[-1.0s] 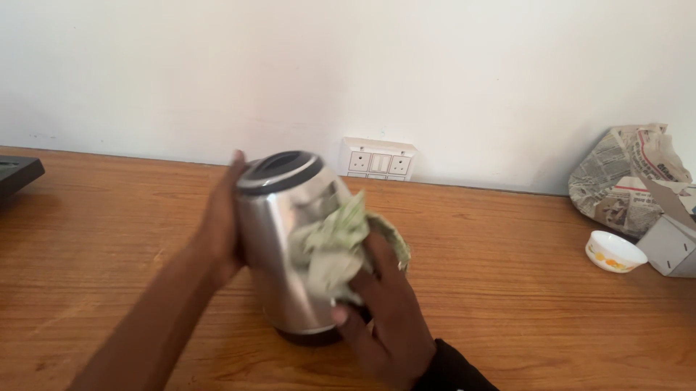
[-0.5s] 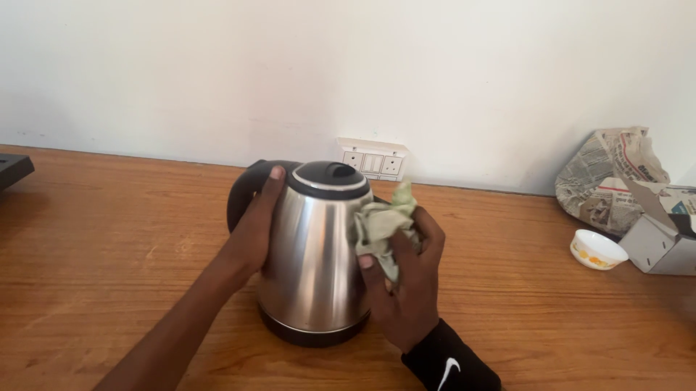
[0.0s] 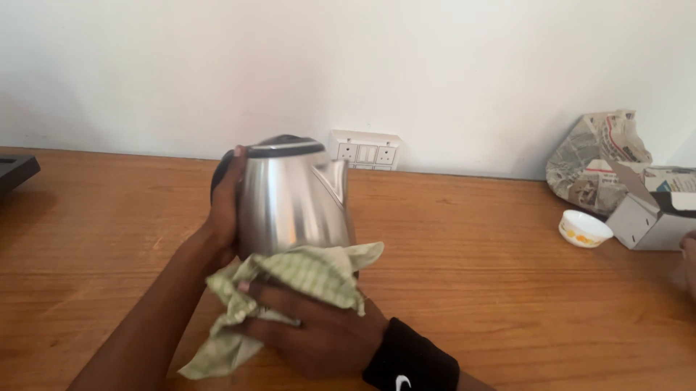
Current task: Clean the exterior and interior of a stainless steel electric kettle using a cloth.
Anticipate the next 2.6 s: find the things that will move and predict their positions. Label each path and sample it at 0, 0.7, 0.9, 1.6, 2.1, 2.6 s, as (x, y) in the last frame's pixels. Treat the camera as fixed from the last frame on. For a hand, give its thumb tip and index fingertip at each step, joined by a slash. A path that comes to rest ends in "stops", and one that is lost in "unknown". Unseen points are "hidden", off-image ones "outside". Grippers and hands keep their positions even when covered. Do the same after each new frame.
stainless steel electric kettle: (291, 223) (286, 217) (301, 212) (323, 191) (302, 179) (296, 183)
light green checked cloth: (285, 291) (304, 247) (325, 231) (344, 183) (289, 122) (290, 132)
left hand: (235, 151)/(269, 171) (241, 149)/(277, 165) (267, 140)/(286, 164) (291, 135)/(317, 149) (265, 144)/(297, 160) (259, 145)/(295, 149)
right hand: (268, 341)/(237, 327) (297, 293)/(281, 248) (312, 262)/(313, 211) (331, 212)/(343, 161) (282, 143)/(291, 109) (290, 151)/(293, 116)

